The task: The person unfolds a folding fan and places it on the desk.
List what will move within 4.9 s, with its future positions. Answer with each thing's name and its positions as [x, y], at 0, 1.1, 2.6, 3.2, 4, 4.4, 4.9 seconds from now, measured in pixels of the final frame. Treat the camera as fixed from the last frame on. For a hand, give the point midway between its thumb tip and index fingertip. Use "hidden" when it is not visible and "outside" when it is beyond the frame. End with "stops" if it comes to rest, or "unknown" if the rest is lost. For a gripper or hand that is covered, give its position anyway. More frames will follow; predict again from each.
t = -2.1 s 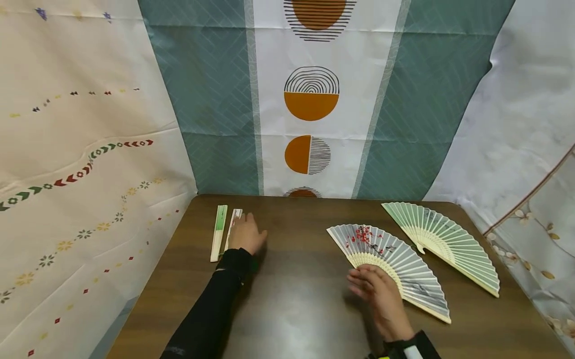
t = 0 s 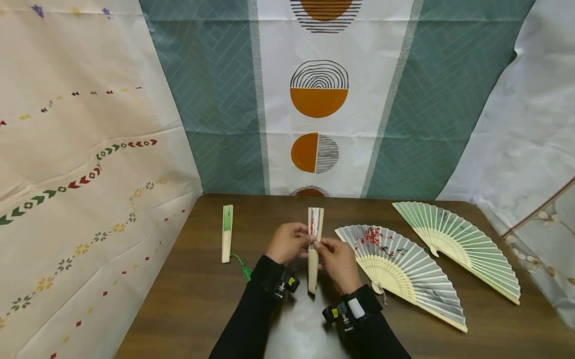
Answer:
white folding fan with red blossoms: [314, 245] [315, 237] [319, 225] [318, 223] [319, 219] [321, 216] [322, 212]
left hand: [312, 237] [308, 234] [298, 224] [296, 222] [293, 219] stops
right hand: [311, 242] [319, 240] [334, 232] [336, 231] [340, 231] [344, 230] [349, 231]

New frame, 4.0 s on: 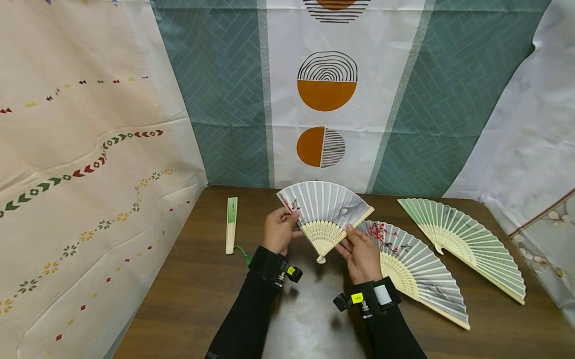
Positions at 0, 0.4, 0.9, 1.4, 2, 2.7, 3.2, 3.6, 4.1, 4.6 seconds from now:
white folding fan with red blossoms: [323, 214] [325, 211] [327, 207] [327, 203] [327, 201] [330, 199] [332, 195] [333, 195] [335, 195] [322, 215]
left hand: [297, 213] [296, 212] [293, 211] [291, 211] [288, 210] [289, 207] [289, 207] [290, 207] [287, 210] [273, 222]
right hand: [344, 226] [349, 226] [353, 226] [357, 226] [356, 225] [361, 225] [363, 225] [367, 226] [368, 227] [357, 249]

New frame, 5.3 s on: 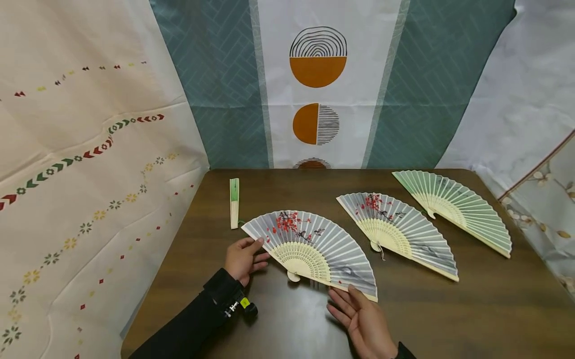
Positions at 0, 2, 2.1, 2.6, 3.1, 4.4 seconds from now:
green folding fan with green tassel: [234, 203] [234, 203] [234, 203] [234, 203] [232, 201] [274, 184]
left hand: [261, 240] [259, 230] [250, 215] [243, 204] [233, 216] [277, 192]
right hand: [348, 285] [386, 283] [381, 257] [293, 203] [259, 216] [285, 193]

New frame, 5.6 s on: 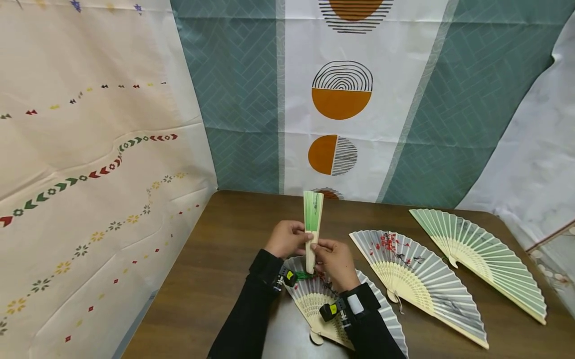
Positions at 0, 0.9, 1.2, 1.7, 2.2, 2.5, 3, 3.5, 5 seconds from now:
green folding fan with green tassel: [313, 228] [313, 226] [314, 223] [315, 218] [318, 213] [322, 210] [324, 208] [328, 207] [336, 203]
left hand: [310, 237] [308, 237] [309, 235] [307, 229] [306, 227] [307, 224] [306, 220] stops
right hand: [309, 244] [311, 244] [313, 242] [319, 239] [324, 235] [327, 234] [333, 232] [338, 231] [349, 229]

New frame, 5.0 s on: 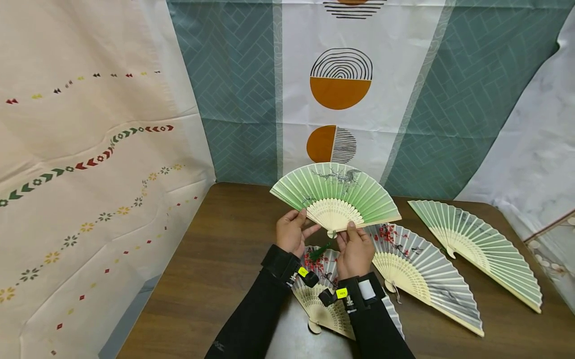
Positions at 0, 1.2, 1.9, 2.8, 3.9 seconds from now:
green folding fan with green tassel: [334, 195] [336, 194] [332, 191] [280, 195] [248, 213]
left hand: [304, 212] [303, 213] [299, 208] [248, 216] [212, 240]
right hand: [347, 221] [351, 221] [347, 220] [302, 212] [273, 218]

